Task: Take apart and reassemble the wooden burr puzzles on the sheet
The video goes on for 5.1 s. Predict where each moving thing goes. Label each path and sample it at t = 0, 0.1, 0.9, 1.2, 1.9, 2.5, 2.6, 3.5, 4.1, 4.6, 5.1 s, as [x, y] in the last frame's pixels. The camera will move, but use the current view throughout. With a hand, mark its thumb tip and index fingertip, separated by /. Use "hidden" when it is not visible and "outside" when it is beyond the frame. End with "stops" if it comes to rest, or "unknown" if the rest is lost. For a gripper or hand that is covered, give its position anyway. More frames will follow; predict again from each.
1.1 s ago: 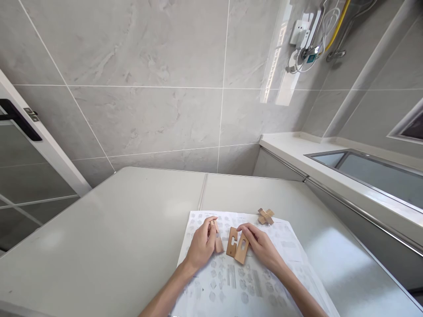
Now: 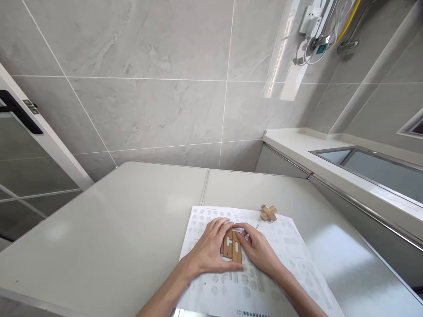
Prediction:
flat wooden piece with oval slot: [237, 247] [236, 248] [213, 218] [205, 213] stops
flat notched wooden piece: [221, 247] [221, 247] hidden hidden [190, 220] stops
flat wooden piece with C-shaped cutout: [227, 244] [227, 244] [207, 222] [200, 217] [196, 215] stops
pale notched wooden block: [268, 213] [268, 213] [268, 213] [268, 213] [268, 213] [267, 212] [268, 212] [237, 227] [237, 245] [234, 239] [229, 232]
pale notched wooden block: [268, 213] [268, 213] [268, 213] [268, 213] [268, 213] [267, 212] [268, 212] [238, 226] [236, 242] [233, 234] [228, 227]
pale notched wooden block: [268, 213] [268, 213] [268, 213] [268, 213] [268, 213] [267, 212] [268, 212] [238, 229] [237, 248] [235, 241] [231, 233]
left hand: [243, 272]/[237, 223] [244, 278]/[238, 223] [220, 226]/[211, 208] [211, 218]/[202, 203] [239, 255]/[240, 264] [238, 257]/[236, 262] [238, 257]/[236, 262] [239, 243]/[230, 222] [246, 268]/[243, 237] [245, 258]/[234, 232] [242, 243]/[229, 226]
right hand: [238, 232]/[233, 228] [239, 232]/[233, 227] [239, 231]/[236, 228] [239, 231]/[236, 229] [242, 225]/[240, 229] [263, 216]/[270, 211] [262, 216]/[271, 210] [247, 225]/[244, 227] [242, 255]/[235, 259] [235, 243]/[235, 242] [235, 240]/[231, 230]

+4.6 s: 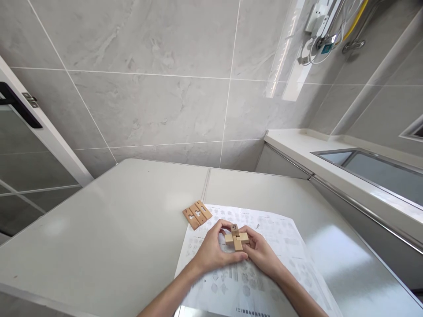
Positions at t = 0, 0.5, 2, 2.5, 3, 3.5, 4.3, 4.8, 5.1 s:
pale notched wooden block: [236, 238] [232, 231] [235, 233] [237, 234] [230, 235] [232, 236] [227, 231] stops
pale notched wooden block: [235, 233] [230, 226] [233, 228] stops
pale notched wooden block: [237, 240] [233, 232] [236, 234] [239, 237] [241, 236] [246, 237] [242, 224] [247, 223] [245, 230]
left hand: [247, 258]/[236, 231] [244, 242]/[231, 225] [245, 249]/[236, 231] [247, 255]/[240, 236] [240, 242]/[243, 234] [230, 235]/[245, 246] [234, 242]/[226, 225] [237, 247]/[227, 229] [238, 249]/[230, 226]
right hand: [236, 242]/[236, 241] [237, 239]/[233, 229] [241, 247]/[238, 219] [241, 245]/[232, 228] [239, 248]/[238, 221] [251, 254]/[233, 227] [239, 231]/[241, 219] [245, 229]/[249, 217] [244, 238]/[245, 223]

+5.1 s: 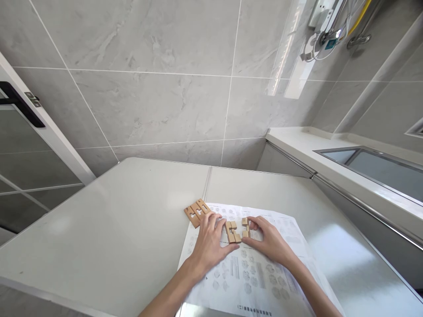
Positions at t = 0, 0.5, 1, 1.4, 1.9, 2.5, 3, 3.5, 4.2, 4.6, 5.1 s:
pale notched wooden block: [229, 232] [230, 235] [230, 236] [230, 237] [228, 241] [183, 240] [184, 237] stops
pale notched wooden block: [236, 232] [236, 233] [236, 235] [237, 236] [235, 241] [190, 237] [191, 233] stops
pale notched wooden block: [246, 228] [243, 233] [242, 234] [242, 236] [241, 241] [197, 233] [197, 229] stops
left hand: [239, 247]/[231, 224] [243, 249]/[238, 227] [244, 251]/[239, 225] [244, 252]/[242, 226] [242, 258]/[239, 225] [192, 243]/[185, 221] [194, 239]/[185, 221] [182, 203]/[179, 203] [183, 198]/[179, 208] [183, 199]/[179, 209] [200, 216]/[199, 204]
right hand: [244, 236]/[245, 222] [239, 243]/[241, 229] [238, 243]/[241, 230] [236, 247]/[237, 228] [242, 229]/[236, 226] [240, 232]/[235, 228] [240, 234]/[235, 230] [240, 233]/[235, 232] [241, 233]/[236, 235] stops

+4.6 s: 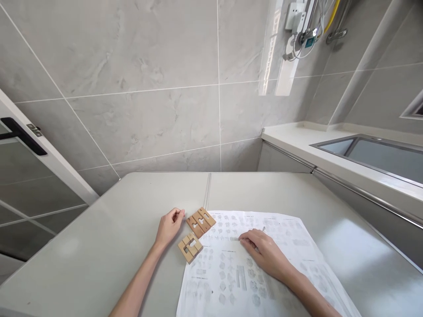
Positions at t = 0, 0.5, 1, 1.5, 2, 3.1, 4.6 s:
flat wooden piece with oval slot: [208, 217] [208, 216] [209, 215] [235, 219] [248, 229] [255, 217] [245, 221]
flat notched wooden piece: [195, 226] [195, 225] [207, 228] [219, 231] [232, 234] [236, 220] [237, 227]
flat wooden piece with C-shaped cutout: [202, 222] [202, 220] [206, 219] [234, 224] [240, 240] stops
left hand: [185, 210]/[182, 221] [203, 226]/[201, 214] [209, 231]/[208, 214] [236, 239]/[238, 220] [241, 251]/[241, 221] [235, 226]/[232, 237] [242, 230]/[238, 241]
right hand: [244, 240]/[240, 245] [243, 240]/[240, 244] [244, 239]/[240, 244] [248, 235]/[241, 230] [249, 236]/[245, 220] [257, 220]/[253, 220] [254, 232]/[244, 215]

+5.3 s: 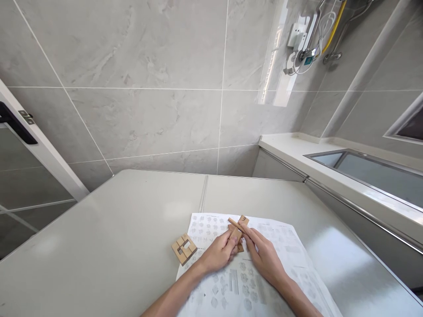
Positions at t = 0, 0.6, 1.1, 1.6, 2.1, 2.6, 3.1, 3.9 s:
flat wooden piece with oval slot: [239, 226] [237, 232] [238, 232] [224, 218] [228, 221] [232, 224] [232, 226] [242, 234]
flat notched wooden piece: [240, 225] [239, 223] [239, 224] [224, 212] [227, 213] [231, 216] [232, 218] [242, 227]
flat wooden piece with C-shaped cutout: [240, 247] [240, 247] [240, 247] [240, 247] [237, 243] [249, 229] [248, 227] [244, 233]
left hand: [241, 233]/[239, 245] [240, 233]/[240, 246] [239, 232]/[239, 246] [228, 221]/[231, 232] [232, 223]/[232, 237] [236, 228]/[237, 239] [237, 230]/[240, 240] [245, 242]/[239, 262]
right hand: [247, 238]/[237, 223] [245, 240]/[240, 233] [246, 239]/[239, 233] [237, 249]/[237, 224] [236, 253]/[233, 228] [259, 224]/[249, 217] [251, 233]/[245, 216] [245, 241]/[245, 221]

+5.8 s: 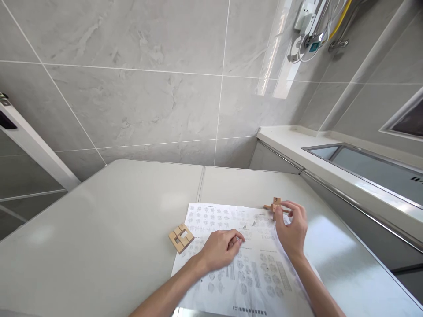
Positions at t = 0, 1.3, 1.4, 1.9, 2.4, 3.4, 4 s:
pale notched wooden block: [176, 242] [191, 239] [206, 241] [228, 240] [224, 228] [230, 234] [233, 232]
pale notched wooden block: [181, 238] [196, 237] [211, 239] [233, 242] [233, 242] hidden hidden
pale notched wooden block: [187, 234] [202, 233] [217, 237] [240, 241] [242, 230] [235, 234] [233, 226]
left hand: [243, 240]/[247, 247] [203, 242]/[195, 220] [217, 250]/[212, 222] [237, 265]/[232, 230] [230, 246]/[227, 219] [237, 244]/[235, 225] [242, 249]/[232, 220]
right hand: [278, 207]/[277, 205] [240, 231]/[236, 234] [240, 230]/[236, 234] [238, 238]/[237, 229] [242, 243]/[239, 221] [230, 243]/[235, 232] [238, 228]/[234, 225]

